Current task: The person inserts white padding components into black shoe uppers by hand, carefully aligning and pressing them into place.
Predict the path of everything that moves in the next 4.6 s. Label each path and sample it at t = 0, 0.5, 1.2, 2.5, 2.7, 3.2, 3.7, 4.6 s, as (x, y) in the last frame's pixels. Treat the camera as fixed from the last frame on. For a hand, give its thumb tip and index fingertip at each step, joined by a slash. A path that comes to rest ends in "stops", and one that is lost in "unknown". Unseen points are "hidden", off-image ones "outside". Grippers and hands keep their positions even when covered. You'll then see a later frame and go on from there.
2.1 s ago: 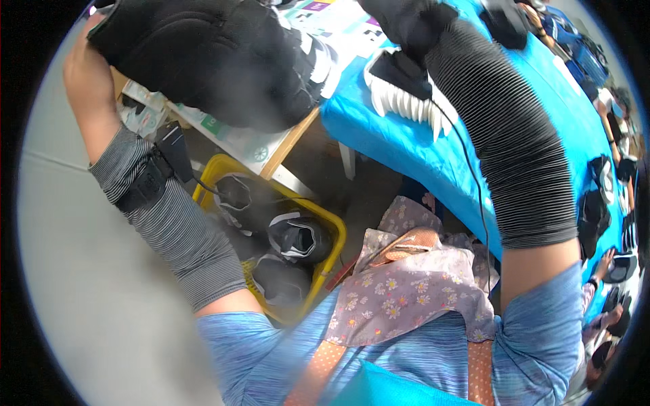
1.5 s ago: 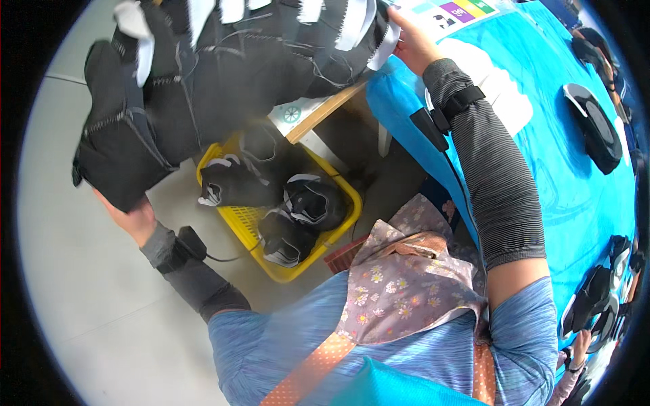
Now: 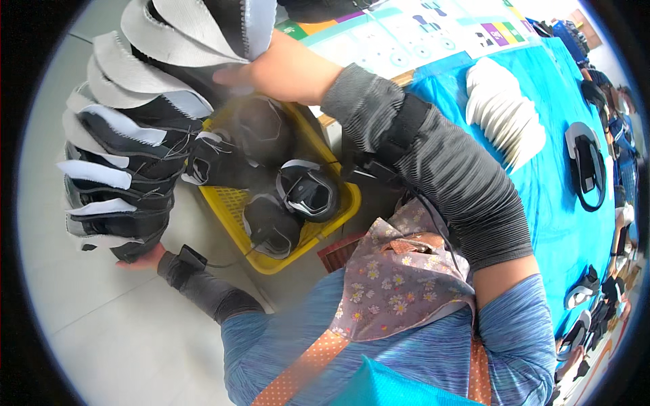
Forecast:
stack of black shoe uppers: (152, 122) (160, 132) (206, 114) (212, 113) stops
left hand: (117, 262)/(112, 236) (134, 245)/(135, 225) (166, 147)/(170, 158) (257, 75)/(250, 70) (318, 57)/(318, 59) (309, 60)/(308, 63) (312, 67)/(310, 70) (311, 58)/(308, 55)
right hand: (215, 84)/(214, 59) (200, 101)/(196, 81) (256, 99)/(256, 96) (327, 140)/(326, 84) (329, 143)/(333, 87) (339, 138)/(358, 118) (352, 136)/(361, 130) (333, 121)/(322, 90)

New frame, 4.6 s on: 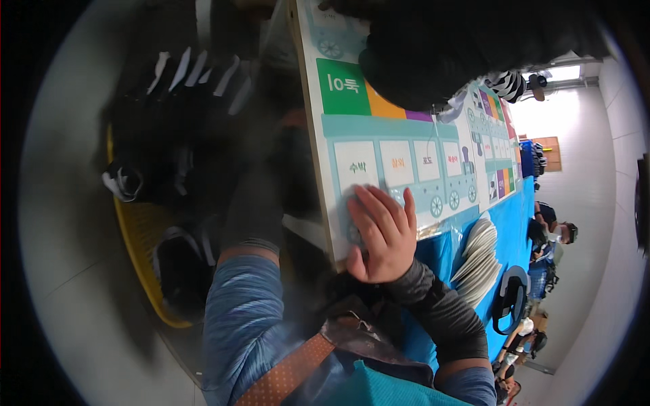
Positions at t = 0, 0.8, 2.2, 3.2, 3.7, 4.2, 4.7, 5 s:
black shoe upper with grey lining: hidden (273, 179) (171, 208) (237, 310) stops
white padding piece: hidden hidden hidden hidden hidden (475, 283) (447, 370) (466, 364)
left hand: (316, 114)/(313, 107) (249, 193)/(238, 177) (180, 248)/(166, 225) (425, 307)/(422, 302) (501, 327)/(495, 323) (465, 284)/(477, 275) (460, 361)/(468, 345) (460, 374)/(479, 347)
right hand: (350, 247)/(353, 204) (345, 230)/(351, 197) (412, 334)/(416, 330) (439, 385)/(439, 387) (437, 383)/(442, 383) (425, 388)/(428, 388) (441, 382)/(448, 380) (447, 379)/(452, 373)

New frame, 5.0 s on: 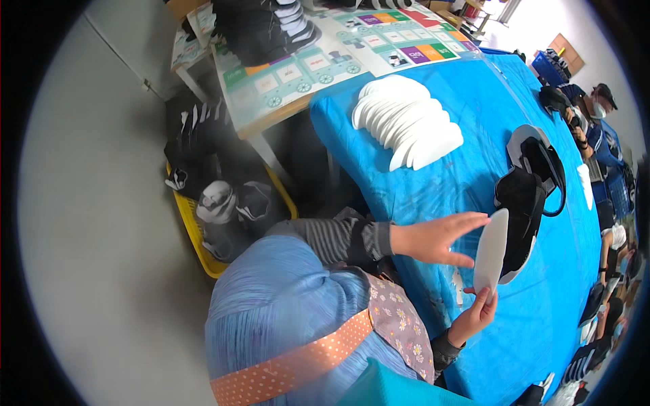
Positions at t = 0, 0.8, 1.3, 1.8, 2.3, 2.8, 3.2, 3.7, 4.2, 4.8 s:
white padding piece: (491, 254) (471, 280) (482, 303) (493, 323) (472, 275) (474, 290) (470, 298) (484, 318) (418, 313) (431, 310)
black shoe upper with grey lining: (520, 218) (520, 218) (526, 232) (497, 226) (474, 272) (478, 274) (478, 274) (475, 270) (445, 224) (449, 235)
left hand: (469, 260)/(486, 213) (461, 299)/(480, 275) (554, 208)/(552, 195) (518, 188)/(524, 172) (476, 244)/(482, 201) (448, 292)/(501, 200) unknown
right hand: (481, 292)/(486, 280) (458, 295)/(492, 279) (460, 320)/(503, 310) (471, 332)/(502, 332) (453, 296)/(486, 283) (446, 306)/(493, 299) (444, 310)/(494, 304) (460, 332)/(495, 307) (403, 344)/(442, 308) (402, 328)/(461, 309)

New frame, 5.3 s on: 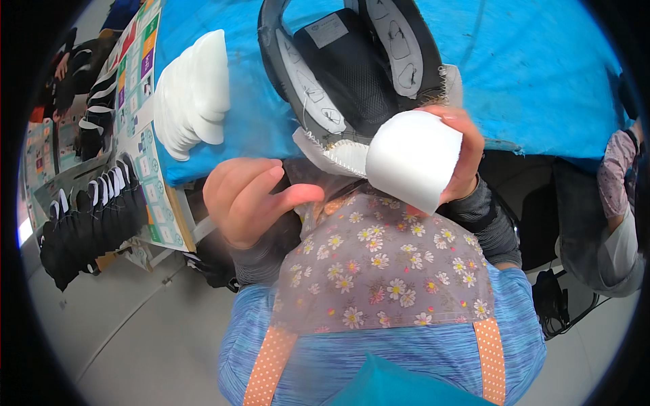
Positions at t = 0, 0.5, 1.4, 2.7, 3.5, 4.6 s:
white padding piece: (411, 160) (407, 147) (319, 72) (317, 64) (320, 74) (324, 83)
black shoe upper with grey lining: (350, 76) (350, 76) (384, 110) (382, 106) (391, 111) (409, 104)
left hand: (322, 193)/(280, 164) (239, 112)/(231, 100) (280, 45)/(309, 16) (266, 48)/(295, 17) (332, 35)/(318, 18) (338, 20)/(327, 15)
right hand: (405, 218)/(445, 115) (400, 196)/(444, 105) (348, 128)/(401, 79) (341, 118)/(394, 68) (327, 110)/(380, 59) (339, 129)/(353, 111)

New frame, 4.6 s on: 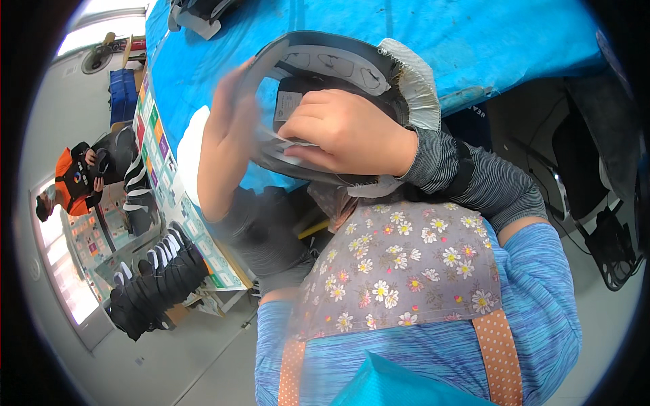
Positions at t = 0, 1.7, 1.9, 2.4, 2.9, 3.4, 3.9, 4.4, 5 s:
black shoe upper with grey lining: (340, 110) (345, 122) (339, 125) (350, 130) (346, 131) (343, 133) (342, 132) (340, 127) (341, 120)
left hand: (243, 86)/(251, 75) (229, 110)/(231, 89) (238, 93)/(237, 87) (262, 73)/(251, 82) (265, 93)/(251, 106) (269, 113)/(251, 109) (271, 116)/(255, 104) (273, 110)/(259, 100) (274, 105)/(260, 96)
right hand: (295, 157)/(299, 139) (264, 74)/(268, 64) (280, 49)/(277, 42) (280, 56)/(280, 51) (284, 65)/(286, 58) (290, 66)/(290, 60) (287, 68)/(270, 62) (288, 67)/(285, 58) (299, 45)/(307, 37)

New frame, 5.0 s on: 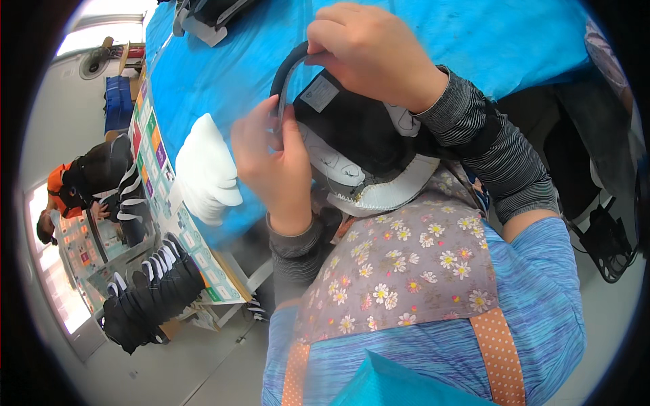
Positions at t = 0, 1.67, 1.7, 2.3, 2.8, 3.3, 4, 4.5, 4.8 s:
black shoe upper with grey lining: (355, 127) (355, 122) (355, 122) (353, 126) (342, 141) (345, 135) stops
left hand: (287, 110)/(274, 101) (301, 122)/(273, 108) (304, 123)/(272, 108) (303, 136)/(289, 161) (303, 168)/(308, 167) (324, 203)/(278, 203) (328, 195)/(304, 200) (287, 154)/(271, 161) (301, 144)/(268, 136)
right hand: (319, 51)/(328, 44) (366, 54)/(368, 43) (367, 54)/(369, 42) (362, 60)/(368, 47) (349, 91)/(348, 77) (364, 76)/(361, 61) (368, 69)/(361, 54) (358, 70)/(357, 57) (354, 68)/(351, 49)

